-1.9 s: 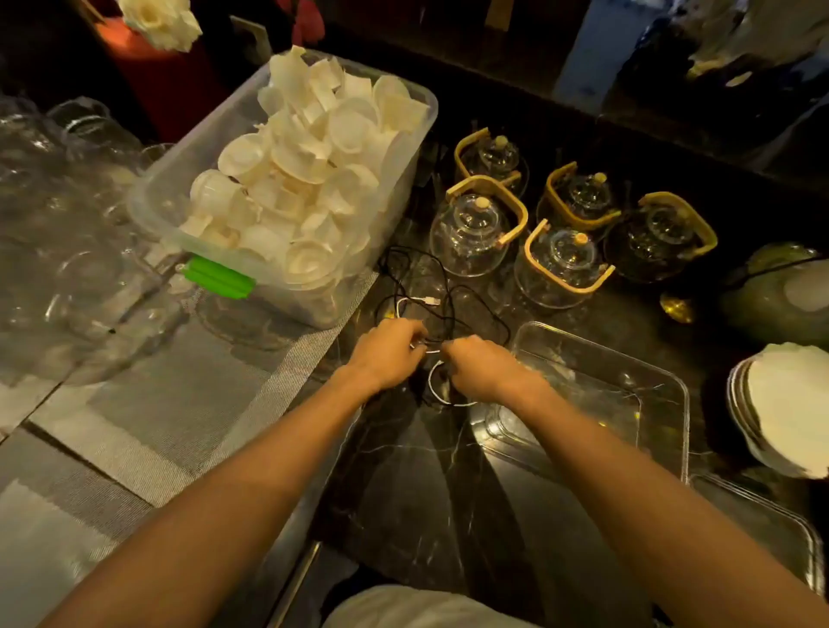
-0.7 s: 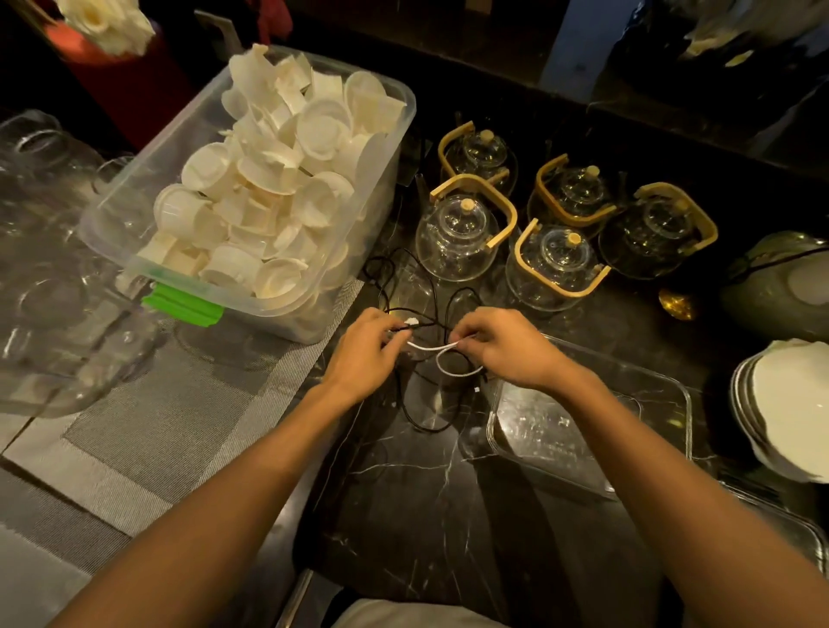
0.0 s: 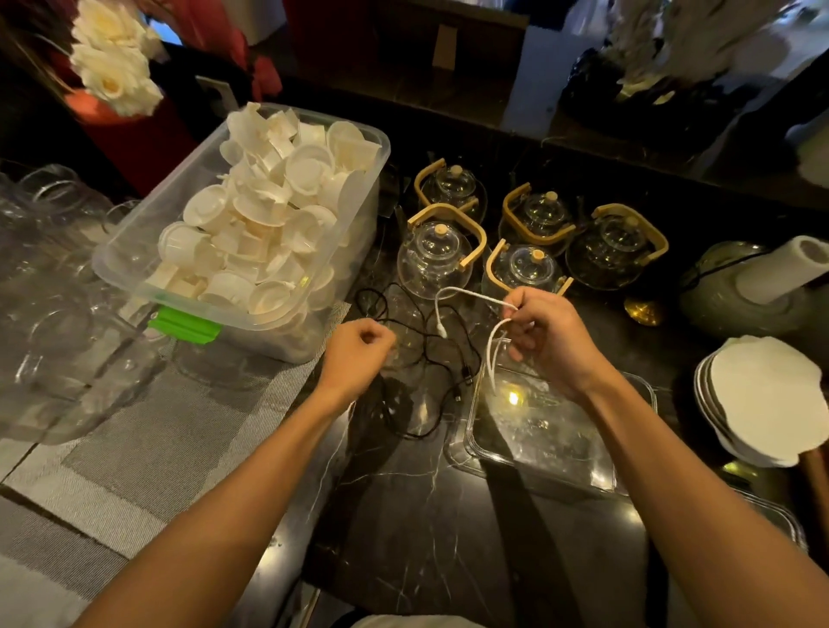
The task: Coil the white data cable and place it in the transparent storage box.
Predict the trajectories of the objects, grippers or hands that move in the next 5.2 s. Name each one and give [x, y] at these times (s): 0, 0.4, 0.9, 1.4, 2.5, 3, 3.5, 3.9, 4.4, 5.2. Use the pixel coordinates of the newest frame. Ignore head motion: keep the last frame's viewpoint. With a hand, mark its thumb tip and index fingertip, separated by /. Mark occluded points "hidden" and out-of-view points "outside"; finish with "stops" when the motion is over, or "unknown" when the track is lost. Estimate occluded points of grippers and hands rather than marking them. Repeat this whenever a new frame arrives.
white data cable: [492, 315] [517, 356] [571, 369] [582, 383] [554, 409] [554, 387] [557, 367] [583, 387] [568, 378] [574, 406]
left hand: [400, 336]/[408, 342] [477, 275]/[509, 293] [587, 331]/[612, 337] [580, 305]/[599, 307] [589, 331]/[642, 380] [571, 346]/[598, 407] [556, 309]/[583, 328] [588, 332]/[567, 363] [552, 334]/[562, 370] [575, 369]/[574, 385]
right hand: [514, 324]/[508, 322] [532, 377]/[530, 384] [614, 402]/[604, 378] [580, 391]/[570, 424] [572, 392]/[566, 411] [588, 346]/[579, 340] [562, 394]/[555, 432] [578, 396]/[578, 404] [572, 404]/[578, 418] [588, 394]/[634, 410]

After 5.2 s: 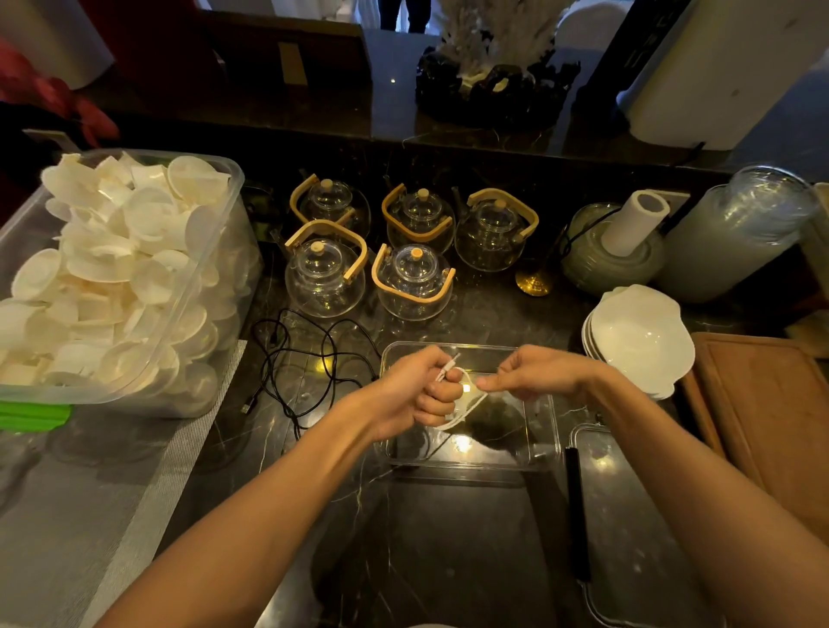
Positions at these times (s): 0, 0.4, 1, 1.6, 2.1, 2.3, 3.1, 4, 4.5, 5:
white data cable: [459, 395] [457, 384] [461, 368] [454, 355] [457, 363] [458, 371] [457, 352] [460, 366] [466, 372] [468, 376]
left hand: [454, 359]/[451, 377] [451, 347]/[466, 372] [447, 342]/[475, 366] [437, 321]/[453, 339] [444, 333]/[460, 350] [443, 343]/[461, 362] [428, 321]/[446, 343] [444, 327]/[452, 358] [450, 343]/[472, 372] [453, 340]/[455, 368]
right hand: [471, 380]/[513, 385] [459, 335]/[465, 360] [464, 333]/[460, 350] [444, 385]/[464, 415] [461, 371]/[464, 380] [470, 363]/[469, 382] [499, 375]/[481, 357] [473, 372]/[454, 368] [465, 364]/[466, 351] [487, 361]/[475, 363]

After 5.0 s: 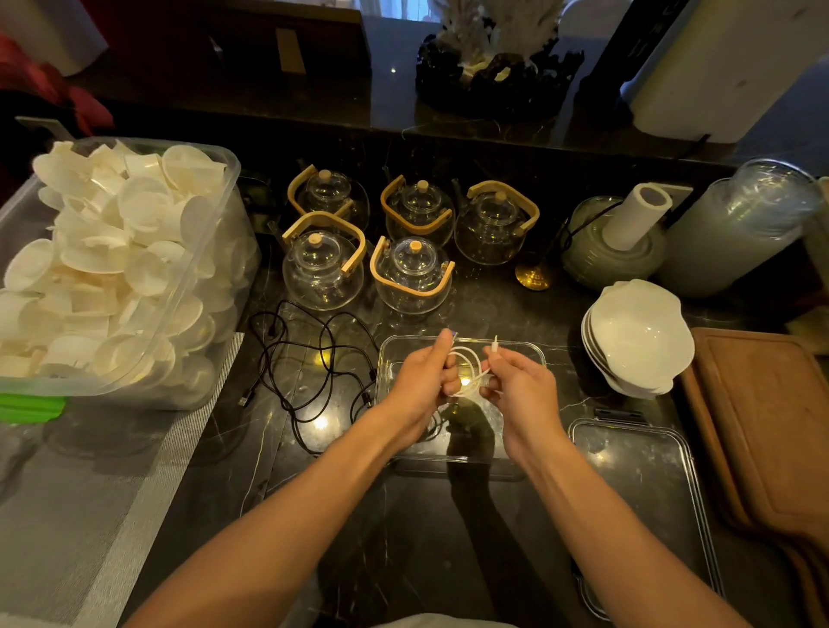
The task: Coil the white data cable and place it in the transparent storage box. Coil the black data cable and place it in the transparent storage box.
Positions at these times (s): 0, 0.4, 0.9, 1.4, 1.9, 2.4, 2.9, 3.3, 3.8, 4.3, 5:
white data cable: [466, 370] [464, 379] [458, 377] [461, 375] [452, 391] [436, 386] [435, 382] [424, 381] stops
black data cable: [319, 372] [319, 372] [319, 372] [319, 372] [319, 372] [319, 372] [319, 372] [319, 372] [319, 372] [310, 364] [281, 339]
thin black data cable: [272, 346] [272, 346] [272, 346] [272, 346] [272, 346] [272, 346] [272, 346] [272, 346] [272, 346] [272, 346] [244, 349]
left hand: [452, 334]/[454, 362] [457, 335]/[458, 375] [455, 341]/[465, 375] [457, 340]/[452, 379] [448, 379]/[446, 394] [418, 377]/[425, 373] [413, 366]/[425, 364] [364, 340]/[364, 329] [307, 403]/[297, 381] [290, 398]/[283, 380] [258, 365]/[294, 372]
right hand: [486, 355]/[474, 358] [461, 378]/[448, 384] [465, 373]/[450, 363] [472, 353]/[468, 367] [458, 377]/[455, 386] [443, 382]/[450, 389] [441, 380]/[445, 396] [438, 351]/[443, 361] [332, 379]/[335, 370] [341, 400]/[345, 368] [324, 268]/[313, 304]

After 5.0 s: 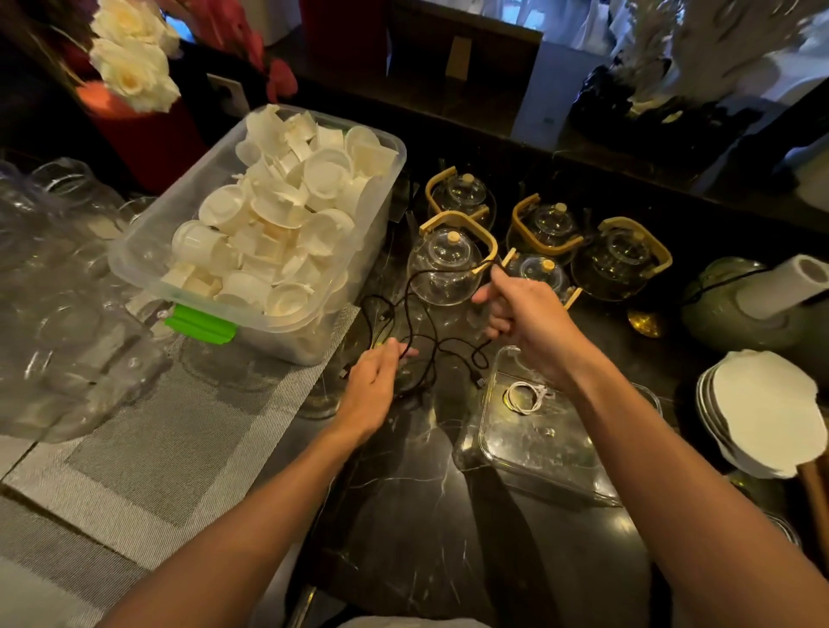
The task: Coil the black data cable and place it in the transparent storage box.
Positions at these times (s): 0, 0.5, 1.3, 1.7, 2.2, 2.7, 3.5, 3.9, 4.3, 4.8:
black data cable: [434, 324] [443, 312] [433, 350] [404, 350] [394, 350] [467, 336] [585, 463] [630, 370] [609, 386] [594, 393]
thin black data cable: [382, 324] [386, 321] [385, 332] [362, 341] [352, 342] [384, 328] [449, 339] stops
left hand: [401, 342]/[420, 356] [428, 368]/[386, 334] [424, 339]/[438, 355] [386, 371]/[400, 389] [401, 398]/[384, 400] [462, 354]/[433, 393] [604, 303]/[627, 326] [634, 195]/[706, 210] [643, 285]/[703, 308] [594, 349]/[625, 406]
right hand: [493, 267]/[474, 299] [529, 227]/[522, 258] [479, 300]/[468, 326] [454, 376]/[461, 357] [448, 335]/[454, 330] [530, 228]/[517, 250] [604, 352]/[585, 364] [593, 396]/[597, 433] [589, 388]/[600, 412] [627, 328]/[639, 350]

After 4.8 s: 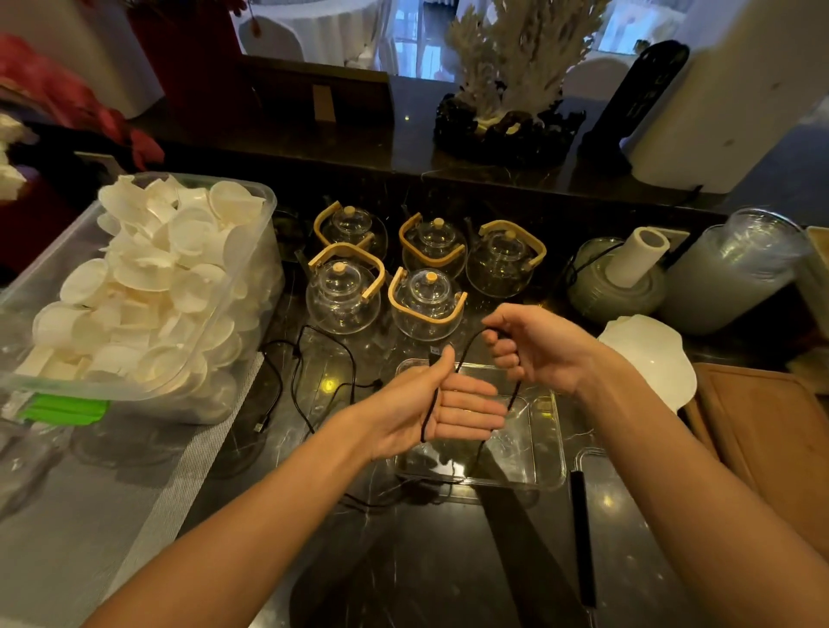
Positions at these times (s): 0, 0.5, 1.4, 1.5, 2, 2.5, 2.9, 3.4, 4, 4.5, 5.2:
black data cable: [460, 388] [438, 368] [438, 397] [436, 392] [415, 348] [410, 380] [405, 340] [427, 357] [421, 369] [433, 359] [433, 372]
left hand: [453, 348]/[494, 394] [430, 306]/[472, 314] [449, 347]/[478, 394] [438, 339]/[472, 377] [423, 282]/[465, 292] [434, 342]/[457, 387] [405, 300]/[441, 320] [431, 308]/[475, 316] [427, 327]/[457, 355] [423, 319]/[444, 324] [429, 330]/[429, 342]
right hand: [477, 323]/[484, 341] [445, 370]/[443, 414] [457, 344]/[460, 366] [447, 345]/[440, 365] [439, 395]/[468, 441] [448, 338]/[452, 357] [419, 351]/[404, 371] [437, 397]/[473, 419] [440, 352]/[434, 366] [435, 408]/[431, 445] [538, 406]/[519, 403]

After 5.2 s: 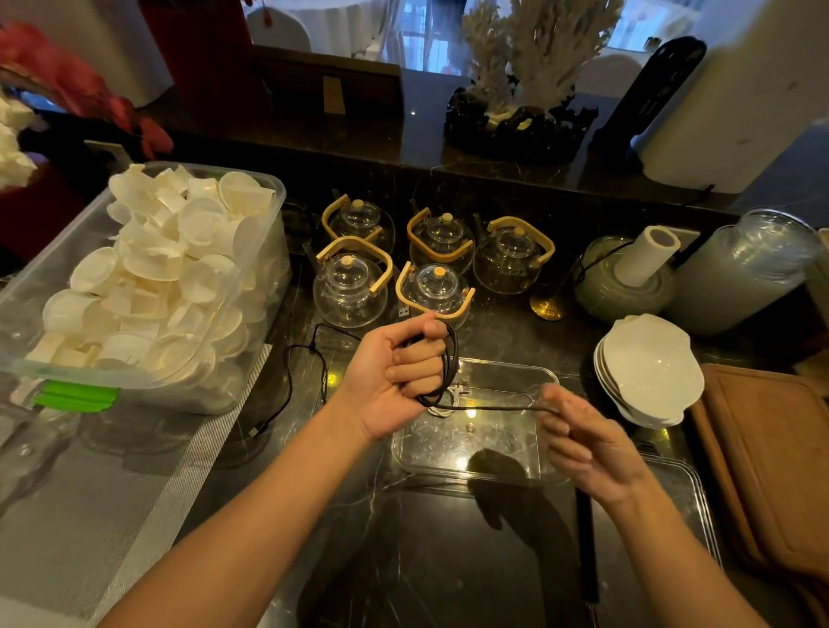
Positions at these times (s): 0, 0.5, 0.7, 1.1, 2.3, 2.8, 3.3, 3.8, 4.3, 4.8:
black data cable: [443, 366] [453, 366] [458, 371] [451, 365] [462, 381] [457, 369] [462, 376] [469, 383] [473, 381] [452, 369]
left hand: [440, 325]/[440, 336] [451, 329]/[450, 340] [455, 329]/[455, 343] [446, 322]/[444, 337] [467, 331]/[457, 375] [456, 324]/[448, 355] [458, 328]/[457, 371] [469, 337]/[464, 374] [465, 337]/[471, 369] [442, 330]/[445, 367]
right hand: [547, 403]/[529, 400] [566, 329]/[557, 324] [491, 369]/[487, 374] [504, 370]/[493, 372] [476, 375]/[472, 390] [496, 392]/[477, 411] [471, 387]/[450, 387] [472, 393]/[467, 388] [471, 375]/[473, 362] [578, 322]/[538, 326]

